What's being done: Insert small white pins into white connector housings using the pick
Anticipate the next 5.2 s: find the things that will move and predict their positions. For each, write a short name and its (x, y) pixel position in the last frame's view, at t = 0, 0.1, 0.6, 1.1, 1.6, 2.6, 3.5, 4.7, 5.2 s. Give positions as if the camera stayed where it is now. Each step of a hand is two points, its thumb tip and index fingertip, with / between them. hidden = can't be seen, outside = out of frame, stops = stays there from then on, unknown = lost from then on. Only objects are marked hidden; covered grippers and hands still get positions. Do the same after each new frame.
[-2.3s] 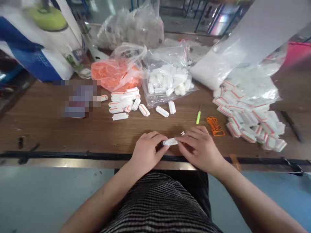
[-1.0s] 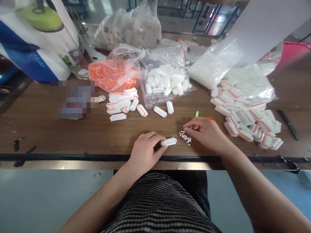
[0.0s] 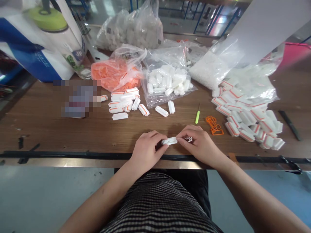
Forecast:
right hand: (178, 138)/(178, 142) (178, 137)/(178, 143) (177, 138)/(180, 145) (179, 141)/(177, 144) (186, 130)/(186, 135) (184, 130)/(184, 134) (179, 141)/(178, 145) (188, 129)/(186, 134) (194, 128)/(191, 131)

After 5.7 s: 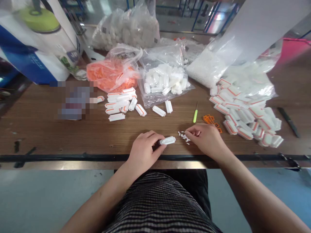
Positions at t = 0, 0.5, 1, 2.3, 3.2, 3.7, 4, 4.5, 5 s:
white connector housing: (168, 140) (167, 141) (167, 141) (169, 129) stops
green-handled pick: (196, 113) (196, 113) (196, 113) (193, 112) (193, 124) (189, 126) stops
left hand: (164, 144)/(165, 141) (165, 145)/(166, 142) (164, 145)/(165, 141) (164, 132)/(166, 130) (167, 133)/(168, 129) stops
right hand: (188, 132)/(188, 137) (175, 139)/(176, 144) (174, 139)/(174, 145) (195, 113)/(190, 115) (184, 114)/(179, 129) (180, 117)/(176, 131) (182, 116)/(177, 132) (178, 120)/(175, 133) (180, 117)/(176, 133)

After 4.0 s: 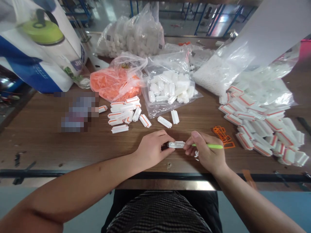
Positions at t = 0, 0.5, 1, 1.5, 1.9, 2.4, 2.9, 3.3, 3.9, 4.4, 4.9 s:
green-handled pick: (203, 146) (200, 148) (201, 147) (199, 146) (201, 148) (198, 148) (203, 150) (196, 152) (201, 150) (202, 153) (199, 150)
right hand: (192, 132)/(186, 148) (188, 135)/(184, 150) (190, 132)/(185, 148) (188, 133)/(184, 149) (191, 134)/(185, 150) (189, 134)/(184, 150) (193, 136)/(185, 152) (185, 139)/(182, 154) (190, 137)/(184, 152) (192, 139)/(185, 153) (189, 136)/(184, 152)

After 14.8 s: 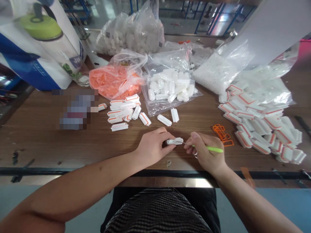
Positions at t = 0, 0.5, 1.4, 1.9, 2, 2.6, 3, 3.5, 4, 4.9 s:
green-handled pick: (203, 147) (204, 144) (205, 146) (202, 148) (201, 149) (207, 146) (204, 145) (208, 143) (203, 146) (206, 146)
right hand: (191, 132)/(186, 148) (196, 130)/(187, 146) (196, 131)/(188, 147) (191, 135)/(187, 149) (191, 135)/(186, 149) (197, 132)/(188, 147) (195, 131)/(188, 147) (200, 129)/(191, 145) (193, 132)/(187, 147) (196, 131)/(189, 146)

